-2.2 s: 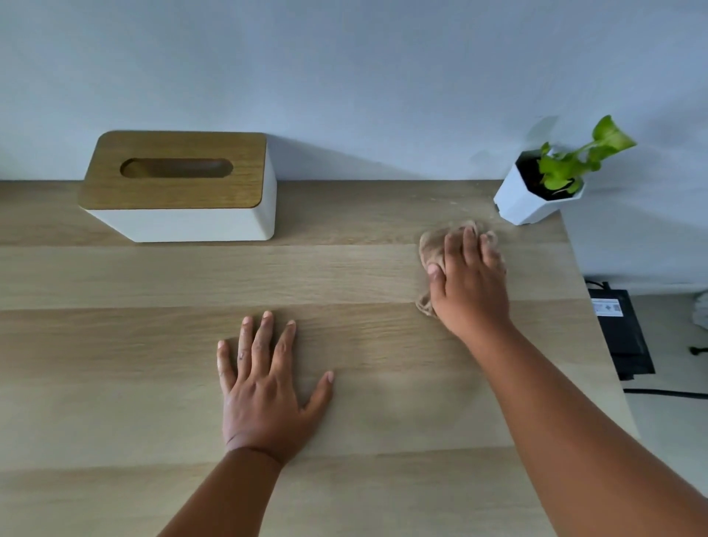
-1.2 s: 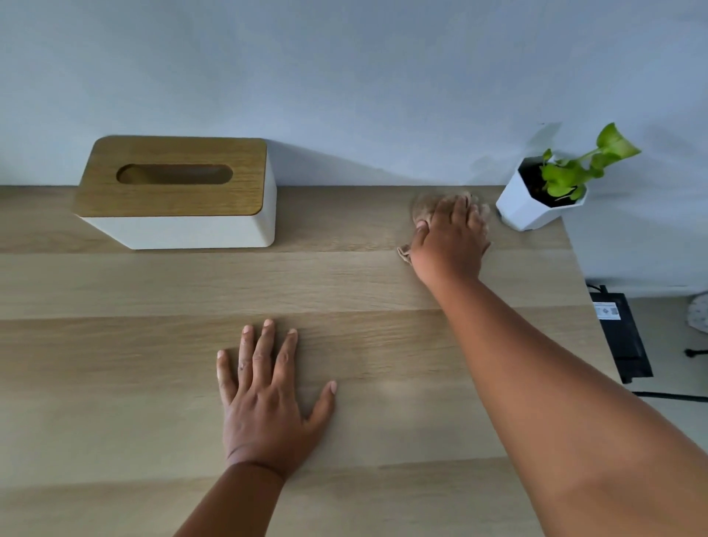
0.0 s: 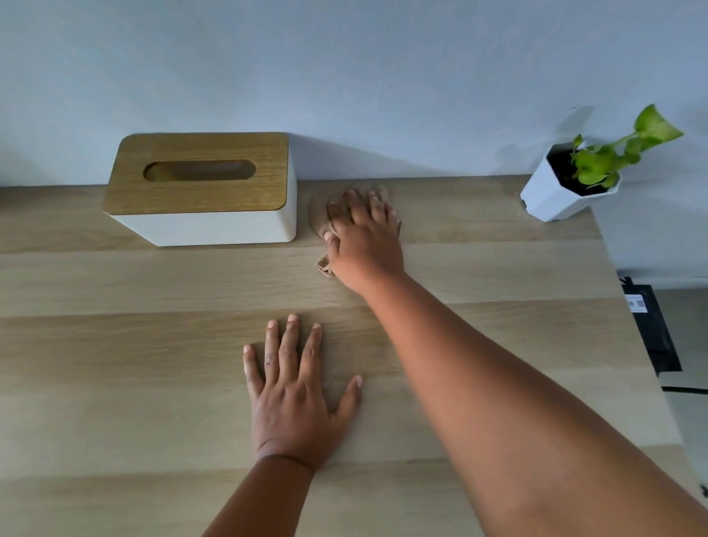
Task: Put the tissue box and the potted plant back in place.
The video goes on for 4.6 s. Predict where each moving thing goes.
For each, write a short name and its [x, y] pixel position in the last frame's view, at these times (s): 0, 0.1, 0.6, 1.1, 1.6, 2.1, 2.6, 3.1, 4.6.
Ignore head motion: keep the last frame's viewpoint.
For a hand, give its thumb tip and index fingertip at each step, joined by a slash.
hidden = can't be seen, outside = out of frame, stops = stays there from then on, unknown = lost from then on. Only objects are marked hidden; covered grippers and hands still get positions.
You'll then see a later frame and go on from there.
beige cleaning cloth: [348, 219] [347, 242] [464, 270] [480, 288] [488, 240] [435, 232] [424, 216] [440, 225] [383, 312]
right hand: [334, 237]/[336, 210] [339, 260]/[338, 229] [452, 282]/[465, 250] [472, 305]/[483, 267] [477, 257]/[493, 223] [420, 243]/[423, 215] [406, 223]/[414, 195] [424, 231]/[435, 203] [378, 335]/[379, 295]

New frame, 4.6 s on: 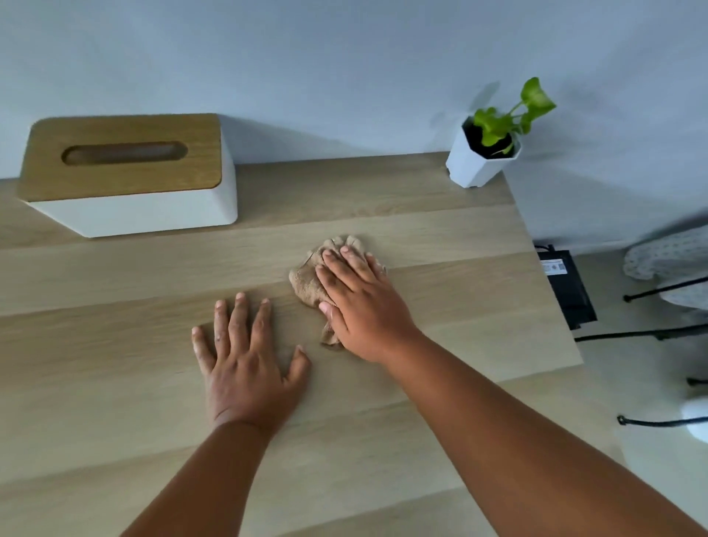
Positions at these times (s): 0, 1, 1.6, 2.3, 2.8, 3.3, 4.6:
beige cleaning cloth: [330, 282] [492, 401] [501, 407] [505, 418] [491, 418] [488, 419] [486, 426]
left hand: [298, 350]/[261, 305] [388, 439]/[337, 383] [446, 520]/[394, 443] [606, 530]/[566, 451] [582, 507]/[561, 439] [573, 506]/[548, 422] [546, 522]/[534, 423]
right hand: [326, 304]/[325, 268] [546, 469]/[539, 417] [550, 476]/[547, 418] [608, 510]/[590, 431] [602, 504]/[579, 422] [620, 505]/[582, 416] [597, 498]/[569, 406]

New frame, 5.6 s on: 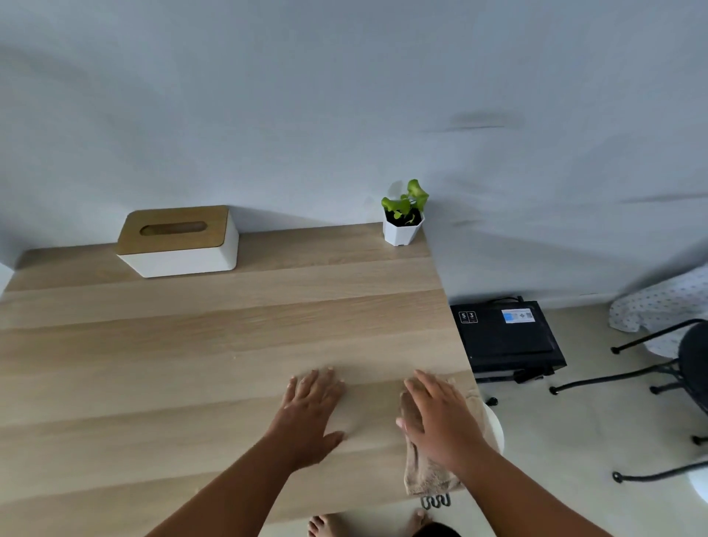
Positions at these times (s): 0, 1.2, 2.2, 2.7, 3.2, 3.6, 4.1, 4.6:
beige cleaning cloth: [440, 437] [447, 423] [447, 423] [447, 423] hidden hidden hidden hidden
small plant in white pot: [403, 223] [403, 223] [402, 226] [370, 226] [307, 230] [268, 234] [256, 232] [255, 230]
left hand: [346, 430]/[341, 377] [288, 353]/[271, 315] [288, 354]/[269, 315] [286, 358]/[272, 318] [220, 363]/[208, 326] [198, 365]/[186, 325] stops
right hand: [398, 414]/[407, 375] [382, 237]/[429, 219] [384, 236]/[411, 219] [351, 240]/[378, 217] [288, 246]/[315, 222] [248, 251]/[274, 229] [234, 248]/[265, 228] [237, 250]/[262, 226]

